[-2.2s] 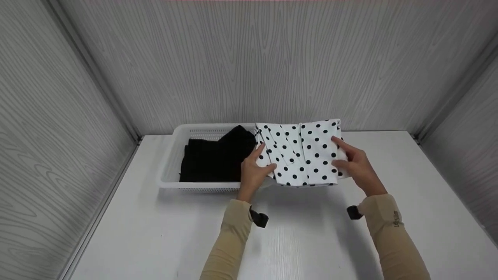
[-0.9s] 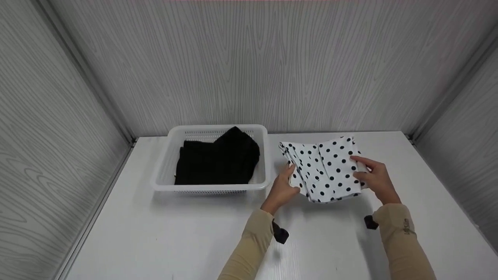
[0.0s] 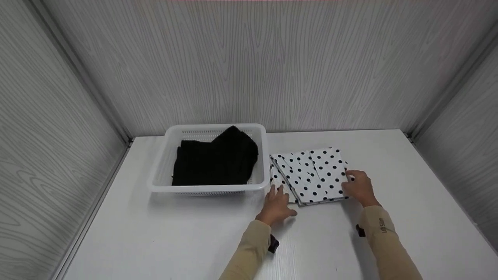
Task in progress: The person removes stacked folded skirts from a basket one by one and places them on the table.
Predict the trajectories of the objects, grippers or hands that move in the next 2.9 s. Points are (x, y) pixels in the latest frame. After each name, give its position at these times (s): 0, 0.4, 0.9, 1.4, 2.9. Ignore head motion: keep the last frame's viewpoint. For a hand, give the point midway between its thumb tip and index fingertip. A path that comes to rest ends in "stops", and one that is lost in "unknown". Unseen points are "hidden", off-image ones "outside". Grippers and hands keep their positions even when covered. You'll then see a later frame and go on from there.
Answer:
left hand: (287, 203) (285, 193) (293, 188) (256, 170) (201, 162)
right hand: (342, 175) (343, 178) (341, 162) (323, 147) (257, 145)

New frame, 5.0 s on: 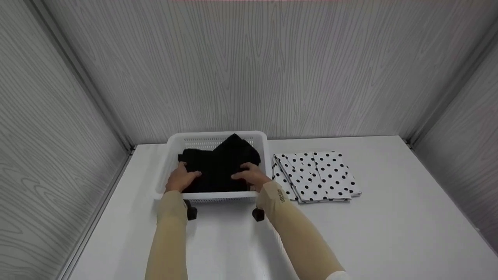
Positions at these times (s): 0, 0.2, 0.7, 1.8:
right hand: (233, 167) (235, 166) (238, 164) (239, 155)

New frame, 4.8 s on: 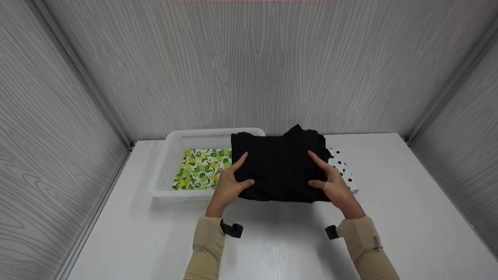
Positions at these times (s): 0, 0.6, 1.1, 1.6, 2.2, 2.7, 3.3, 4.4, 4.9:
white skirt with black polka dots: (315, 171) (315, 171) (315, 171) (315, 171) (310, 167) (307, 159) stops
black folded skirt: (280, 167) (297, 182) (316, 200) (330, 221) (322, 220) (320, 209) stops
left hand: (247, 162) (263, 175) (281, 191) (292, 214) (287, 217) (286, 205) (285, 214) (281, 213) (233, 180)
right hand: (305, 163) (321, 179) (340, 199) (351, 221) (343, 223) (339, 212) (339, 216) (347, 209) (329, 175)

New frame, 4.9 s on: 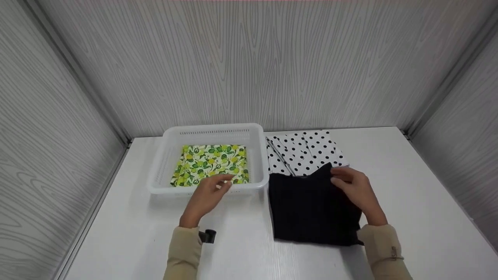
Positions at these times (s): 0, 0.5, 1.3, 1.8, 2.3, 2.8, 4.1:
lemon-print folded skirt: (211, 165) (211, 165) (211, 165) (212, 165) (211, 165) (213, 165) (218, 155)
left hand: (231, 176) (202, 158) (191, 156) (189, 156) (191, 159) (193, 158) (193, 150)
right hand: (328, 170) (277, 153) (239, 151) (232, 157) (231, 159) (231, 161) (235, 147)

